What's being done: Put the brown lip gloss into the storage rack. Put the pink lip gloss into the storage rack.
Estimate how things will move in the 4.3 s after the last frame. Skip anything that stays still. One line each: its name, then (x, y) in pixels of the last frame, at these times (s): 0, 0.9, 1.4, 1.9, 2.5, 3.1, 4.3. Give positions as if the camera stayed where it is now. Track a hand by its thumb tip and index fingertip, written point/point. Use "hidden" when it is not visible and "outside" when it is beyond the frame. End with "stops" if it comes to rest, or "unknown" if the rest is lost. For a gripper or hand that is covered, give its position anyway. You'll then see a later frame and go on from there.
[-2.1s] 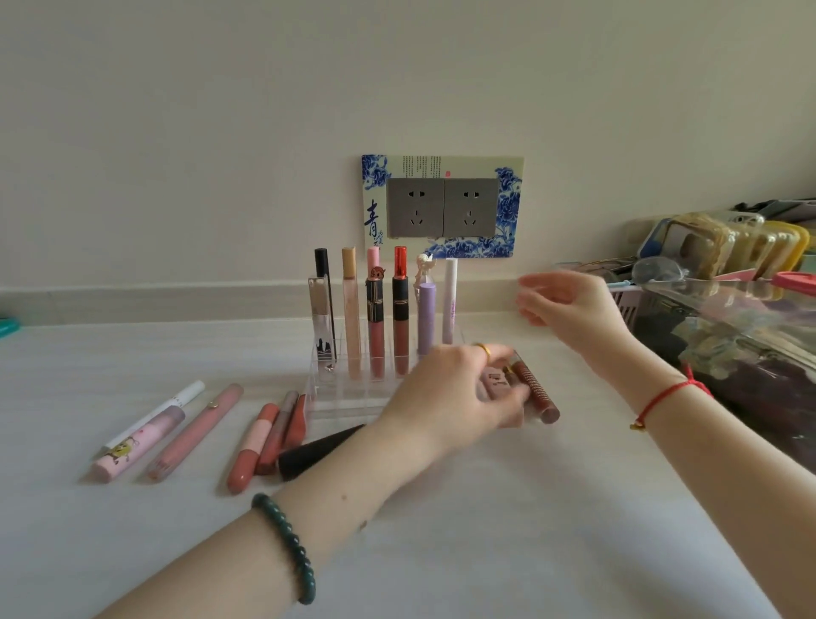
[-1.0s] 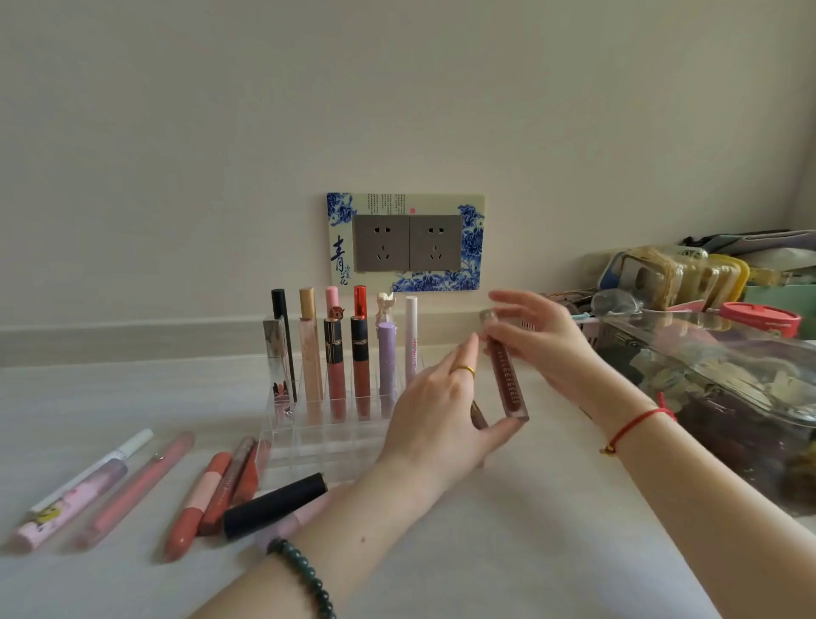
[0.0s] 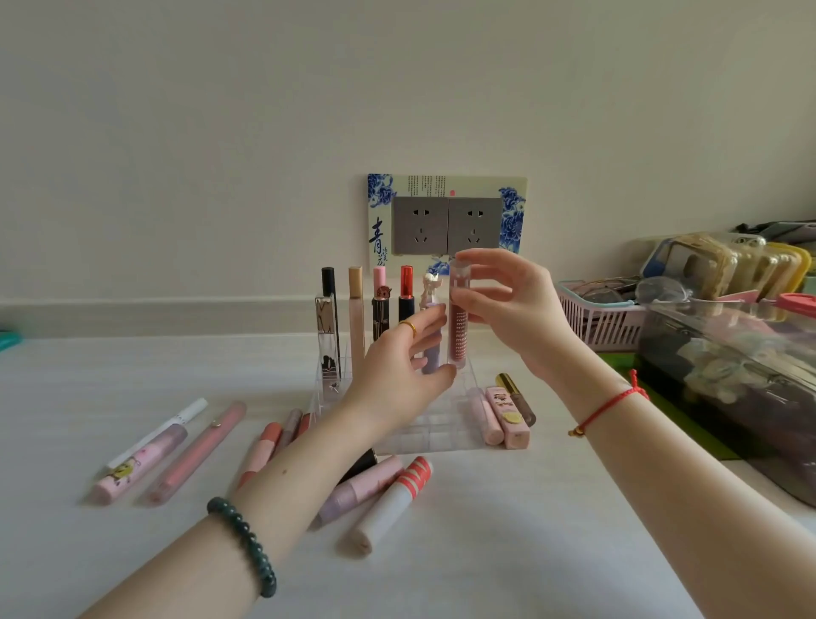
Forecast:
brown ribbed lip gloss with clear cap: (458, 314) (460, 340) stops
long frosted pink lip gloss: (198, 452) (198, 452) (198, 452) (198, 452) (198, 452) (202, 456) (302, 335)
left hand: (458, 365)/(443, 299) (471, 391)/(460, 326) (471, 392)/(458, 329) (465, 380)/(455, 334) (177, 464)/(187, 389) (185, 495)/(204, 426) (330, 331)/(319, 318)
right hand: (452, 290)/(453, 256) (454, 317)/(455, 286) (456, 319)/(458, 285) (463, 279)/(472, 248) (241, 396)/(227, 367) (240, 401)/(223, 398) (315, 319)/(315, 264)

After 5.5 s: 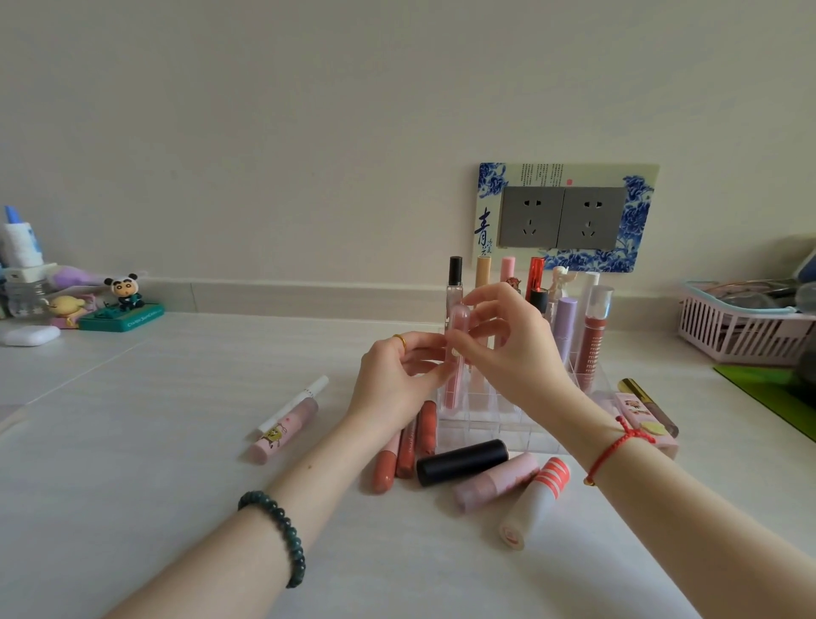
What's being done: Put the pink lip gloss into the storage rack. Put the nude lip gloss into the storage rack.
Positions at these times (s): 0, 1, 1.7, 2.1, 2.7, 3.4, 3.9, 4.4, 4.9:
long frosted pink lip gloss: (455, 359) (453, 336) stops
slim nude lip gloss: (407, 445) (407, 445) (407, 445) (406, 451) (396, 387) (489, 326) (488, 355) (485, 366) (485, 370)
left hand: (462, 357)/(459, 343) (430, 349)/(427, 329) (414, 477)/(408, 422) (407, 473)/(402, 421) (423, 395)/(421, 368) (477, 335)/(488, 317) (478, 368)/(483, 339) (473, 381)/(488, 361) (474, 383)/(481, 356)
right hand: (446, 329)/(461, 302) (455, 290)/(477, 273) (409, 392)/(387, 387) (408, 394)/(389, 391) (402, 327)/(395, 285) (480, 306)/(481, 272) (479, 335)/(480, 300) (474, 347)/(478, 316) (475, 349)/(479, 320)

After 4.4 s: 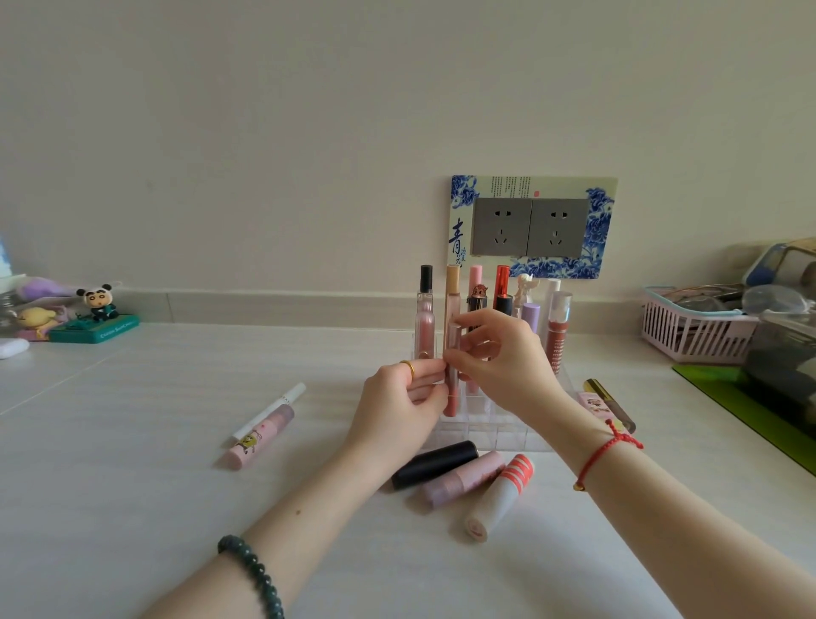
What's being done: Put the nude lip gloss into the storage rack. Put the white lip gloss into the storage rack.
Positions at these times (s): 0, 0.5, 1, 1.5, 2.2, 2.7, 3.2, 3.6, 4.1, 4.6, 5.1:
slim white lip gloss: (269, 411) (269, 411) (269, 411) (269, 411) (272, 409) (275, 345) (435, 303) (498, 332) (485, 353) (481, 373) (480, 375)
left hand: (443, 384)/(456, 364) (444, 385)/(451, 360) (435, 370)/(442, 357) (265, 355)/(269, 339) (247, 434)/(262, 399) (268, 400)/(272, 360) (436, 358)/(442, 325) (492, 338)/(501, 316) (462, 358)/(478, 327) (463, 376)/(471, 341) (460, 377)/(468, 345)
right hand: (444, 351)/(448, 321) (445, 353)/(449, 326) (453, 322)/(457, 296) (318, 349)/(314, 326) (313, 381)/(287, 374) (296, 313)/(293, 286) (429, 299)/(433, 273) (487, 327)/(491, 299) (476, 346)/(474, 321) (470, 365)/(474, 339) (468, 368)/(474, 342)

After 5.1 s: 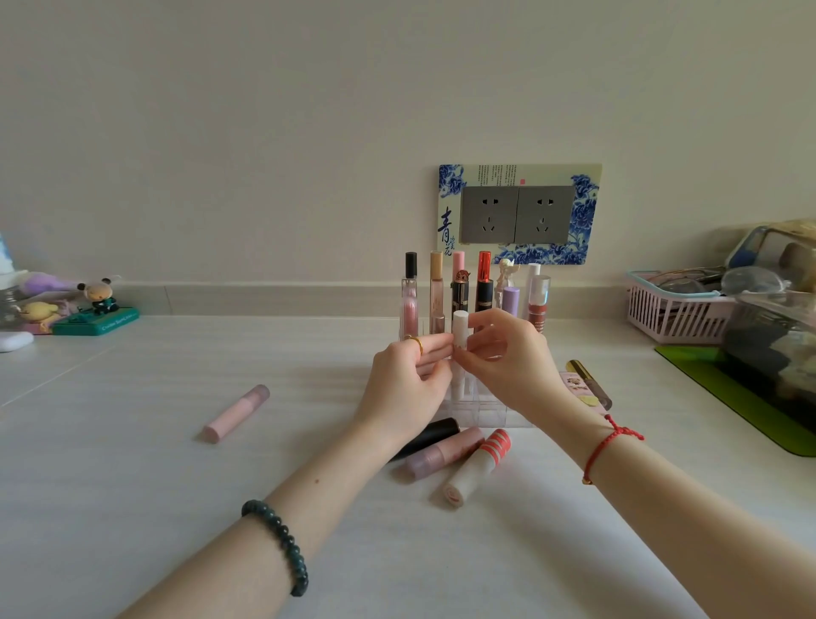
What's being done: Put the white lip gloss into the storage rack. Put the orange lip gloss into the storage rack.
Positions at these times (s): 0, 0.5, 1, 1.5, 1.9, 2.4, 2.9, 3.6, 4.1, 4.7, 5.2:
rounded orange lip gloss with pink band: (357, 436) (357, 436) (357, 436) (357, 432) (352, 410) (426, 327) (493, 320) (486, 356) (486, 356) (486, 357) (487, 341)
orange lip gloss with silver cap: (385, 409) (385, 409) (385, 409) (385, 409) (385, 409) (385, 409) (385, 409) (385, 409) (385, 409) (385, 409) (365, 397)
left hand: (442, 358)/(450, 328) (420, 342)/(439, 319) (358, 404)/(343, 352) (369, 467)/(360, 440) (370, 464)/(368, 386) (434, 383)/(434, 297) (439, 319)/(443, 287) (426, 404)/(395, 349) (421, 400)/(401, 353) (423, 406)/(400, 354) (368, 406)/(367, 377)
right hand: (451, 350)/(456, 325) (468, 335)/(475, 305) (372, 369)/(353, 345) (370, 384)/(362, 382) (359, 368)/(340, 348) (422, 298)/(427, 261) (488, 306)/(491, 272) (483, 341)/(483, 313) (485, 345)/(486, 315) (486, 339)/(495, 307) (445, 329)/(435, 306)

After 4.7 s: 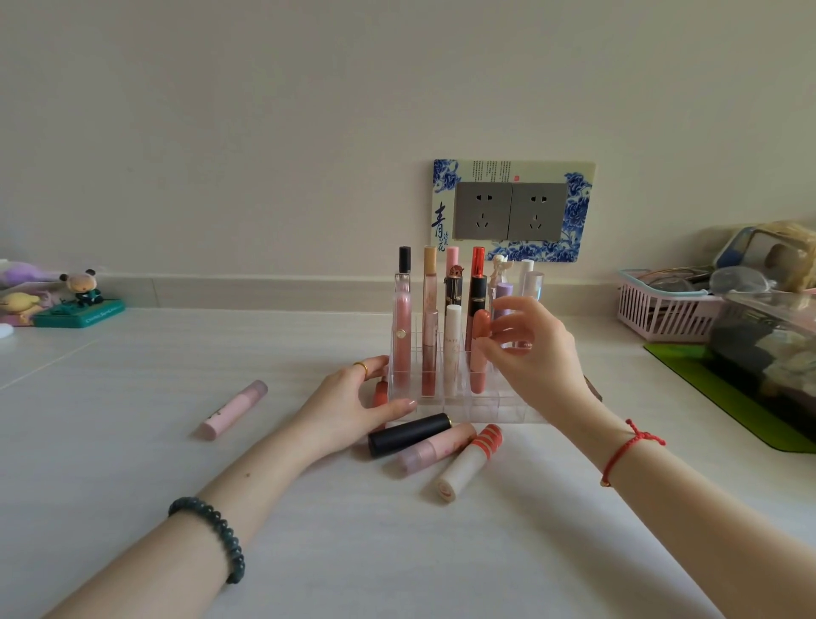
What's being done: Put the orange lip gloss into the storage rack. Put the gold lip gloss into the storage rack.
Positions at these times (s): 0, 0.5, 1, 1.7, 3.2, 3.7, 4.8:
orange lip gloss with silver cap: (381, 392) (355, 392) (325, 327) (496, 287) (509, 343) (507, 342) (503, 347)
left hand: (415, 402)/(392, 349) (360, 401)/(358, 372) (305, 350)/(308, 337) (472, 327)/(478, 310) (506, 372)/(499, 322) (507, 371)/(498, 324) (382, 360)/(385, 359)
right hand: (479, 335)/(488, 303) (438, 323)/(429, 301) (376, 368)/(372, 347) (492, 287)/(486, 281) (501, 341)/(506, 318) (500, 342)/(505, 318) (570, 352)/(576, 339)

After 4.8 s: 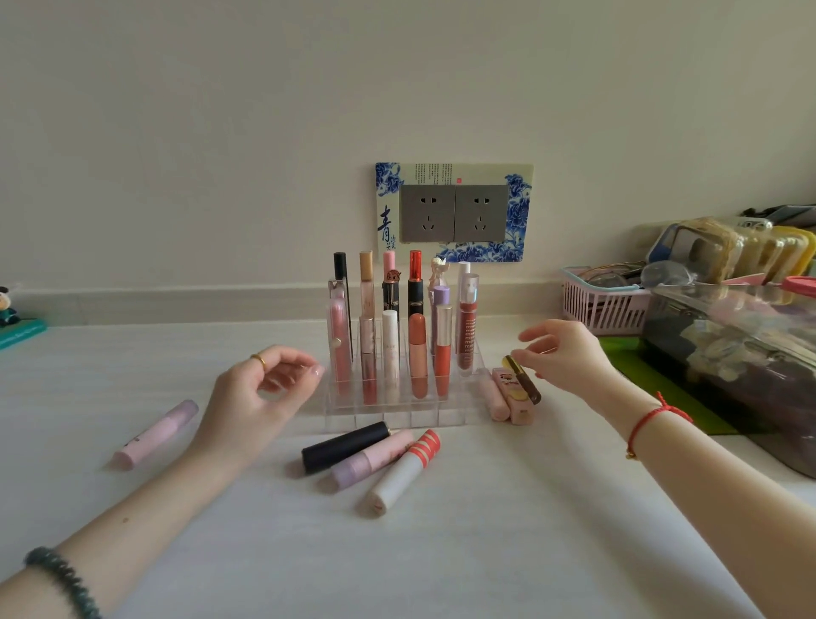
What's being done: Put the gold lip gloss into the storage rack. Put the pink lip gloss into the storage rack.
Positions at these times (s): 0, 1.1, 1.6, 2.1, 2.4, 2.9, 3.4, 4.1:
gold lip gloss: (522, 379) (526, 358) (484, 321) (470, 347) (471, 359) stops
left hand: (316, 370)/(317, 369) (336, 406)/(328, 374) (335, 408)/(329, 375) (334, 408)/(328, 376) (334, 409)/(329, 374) (333, 408)/(328, 374) (332, 407)/(330, 375) (164, 416)/(154, 385)
right hand: (511, 350)/(518, 338) (518, 336)/(519, 329) (486, 299)/(487, 277) (468, 327)/(467, 308) (464, 340)/(465, 320) (461, 343)/(467, 323) (466, 320)/(471, 302) (220, 395)/(215, 369)

